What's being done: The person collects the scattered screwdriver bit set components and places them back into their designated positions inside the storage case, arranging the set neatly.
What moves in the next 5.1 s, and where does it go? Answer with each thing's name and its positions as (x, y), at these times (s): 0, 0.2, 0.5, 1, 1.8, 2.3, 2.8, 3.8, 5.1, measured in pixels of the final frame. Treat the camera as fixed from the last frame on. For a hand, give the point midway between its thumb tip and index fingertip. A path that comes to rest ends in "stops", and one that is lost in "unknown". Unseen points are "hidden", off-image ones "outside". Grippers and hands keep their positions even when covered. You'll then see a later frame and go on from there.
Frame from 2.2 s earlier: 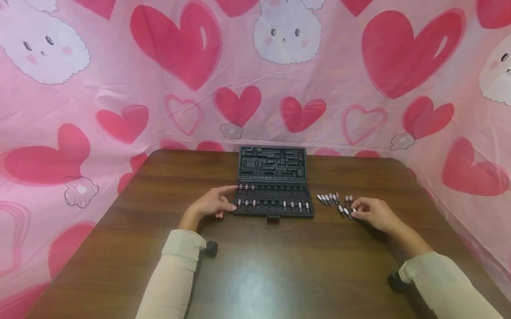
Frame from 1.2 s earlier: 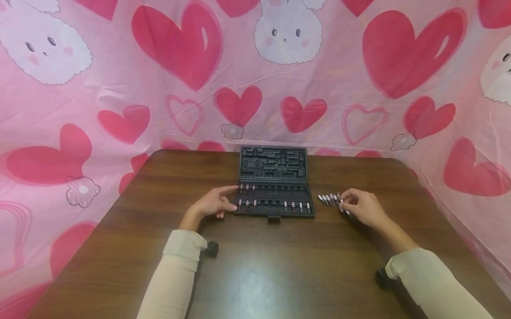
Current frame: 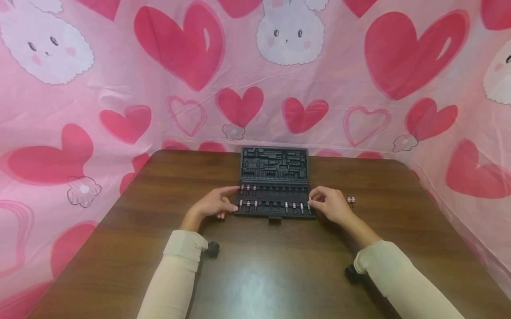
silver screwdriver bit socket: (310, 200) (305, 200) (299, 201) (292, 201) (280, 203) stops
right hand: (311, 202) (306, 203) (301, 203) (293, 203) (280, 206) (279, 205) (279, 203) (278, 201) (293, 199)

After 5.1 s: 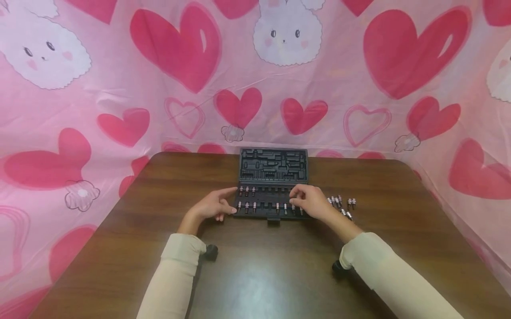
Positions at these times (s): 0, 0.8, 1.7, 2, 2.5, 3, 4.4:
silver screwdriver bit socket: (349, 215) (349, 215) (349, 215) (349, 214) (350, 215) (350, 215) (333, 202)
right hand: (291, 200) (323, 201) (347, 212) (350, 215) (351, 218) (351, 219) (334, 204)

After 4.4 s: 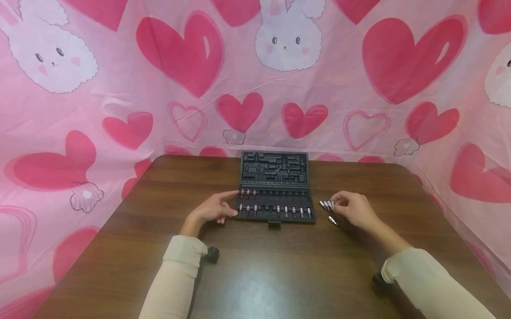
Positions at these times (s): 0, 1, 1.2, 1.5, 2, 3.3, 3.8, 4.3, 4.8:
silver screwdriver bit socket: (333, 205) (304, 203) (297, 205) (290, 205) (279, 208) (271, 209) stops
right hand: (334, 206) (304, 206) (297, 206) (289, 207) (280, 209) (270, 207) (271, 207) (272, 206) (275, 202)

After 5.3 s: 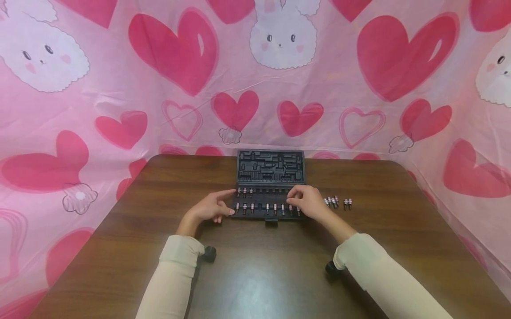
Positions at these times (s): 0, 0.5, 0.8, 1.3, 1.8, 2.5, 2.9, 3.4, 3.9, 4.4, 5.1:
silver screwdriver bit socket: (325, 221) (325, 221) (325, 221) (325, 221) (324, 220) (325, 219) (325, 217) (322, 211) (313, 204) (300, 203) (285, 203)
right hand: (288, 201) (301, 206) (308, 209) (316, 212) (321, 220) (324, 223) (326, 221) (324, 215) (314, 205) (301, 205) (286, 205)

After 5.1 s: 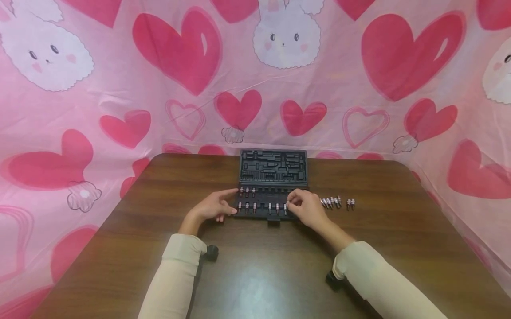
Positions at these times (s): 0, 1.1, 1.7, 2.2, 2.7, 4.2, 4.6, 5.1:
silver screwdriver bit socket: (287, 203) (267, 202) (261, 205) stops
right hand: (289, 204) (267, 204) (261, 205) (261, 206) (261, 206) (261, 203) stops

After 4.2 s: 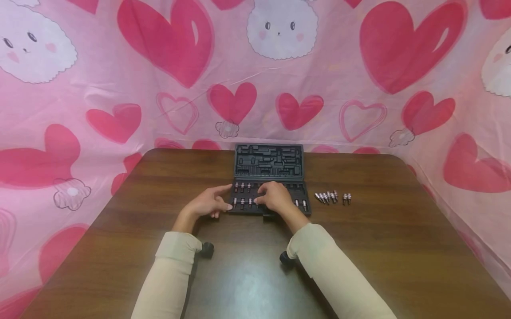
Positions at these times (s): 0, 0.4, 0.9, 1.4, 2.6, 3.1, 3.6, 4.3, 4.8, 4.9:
right hand: (256, 199) (256, 199) (257, 197) (267, 197) (306, 192) (320, 189) (337, 192) (348, 196) stops

